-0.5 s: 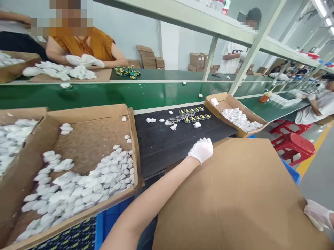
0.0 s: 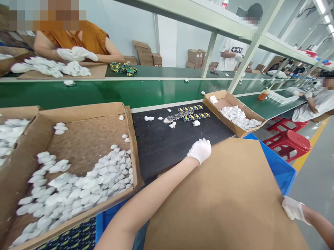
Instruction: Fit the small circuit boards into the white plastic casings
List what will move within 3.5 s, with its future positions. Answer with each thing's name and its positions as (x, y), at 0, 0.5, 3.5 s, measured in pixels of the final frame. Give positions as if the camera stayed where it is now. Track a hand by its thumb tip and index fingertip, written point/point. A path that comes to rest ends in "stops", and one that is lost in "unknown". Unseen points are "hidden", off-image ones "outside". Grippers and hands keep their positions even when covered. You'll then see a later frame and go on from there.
large flat cardboard sheet: (224, 201) hidden (251, 153)
black work mat: (175, 138) (175, 135) (182, 125)
left hand: (208, 150)/(206, 145) (235, 138)/(234, 131) (215, 140)/(210, 134)

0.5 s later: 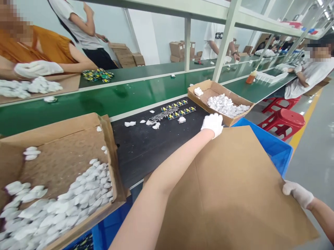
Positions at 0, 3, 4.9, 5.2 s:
large flat cardboard sheet: hidden (217, 145) (195, 117) (195, 117)
black work mat: (159, 135) (165, 124) stops
small cardboard tray of white casings: (220, 103) (220, 103) hidden (245, 87)
left hand: (222, 127)/(220, 121) (202, 133)/(196, 128) (200, 133)/(194, 123) (199, 131)/(193, 122)

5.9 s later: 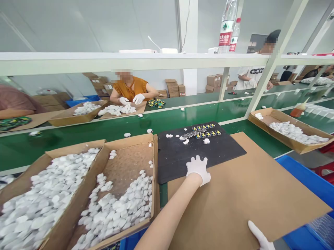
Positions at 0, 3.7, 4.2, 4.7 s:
black work mat: (197, 151) (210, 157) (205, 157) (195, 147)
left hand: (210, 173)/(205, 160) (192, 132)/(190, 130) (190, 131)/(189, 128) (193, 237)/(190, 221)

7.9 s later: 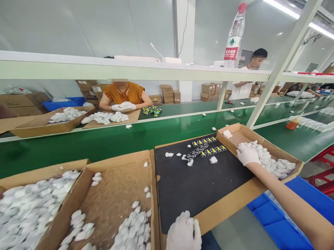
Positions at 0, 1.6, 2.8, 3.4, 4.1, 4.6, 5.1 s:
black work mat: (201, 175) (201, 175) (208, 167) (204, 178) stops
left hand: (189, 220)/(190, 222) (212, 229)/(197, 200) (209, 234)/(198, 202) (207, 236)/(204, 209) (201, 220)/(192, 204) (214, 222)/(193, 194) (210, 223)/(201, 195)
right hand: (236, 151)/(239, 149) (199, 166)/(199, 162) (186, 141)/(187, 140) (229, 167)/(225, 163) (234, 178)/(231, 174) (216, 179)/(212, 174) (191, 140)/(192, 138)

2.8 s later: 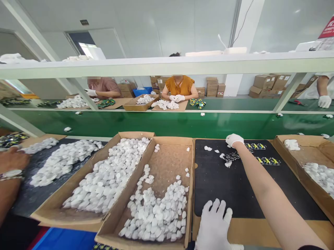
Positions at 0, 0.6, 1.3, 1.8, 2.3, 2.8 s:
black work mat: (250, 179) (249, 191) (249, 191) (249, 191) (249, 191) (243, 185)
left hand: (239, 249)/(231, 209) (236, 248)/(237, 220) (232, 229)/(224, 207) (249, 241)/(227, 199) (242, 239)/(235, 204) (230, 207)/(230, 198)
right hand: (226, 142)/(228, 141) (281, 192)/(275, 184) (286, 209)/(282, 200) (258, 197)/(254, 189) (232, 142)/(234, 141) (236, 141)/(238, 140)

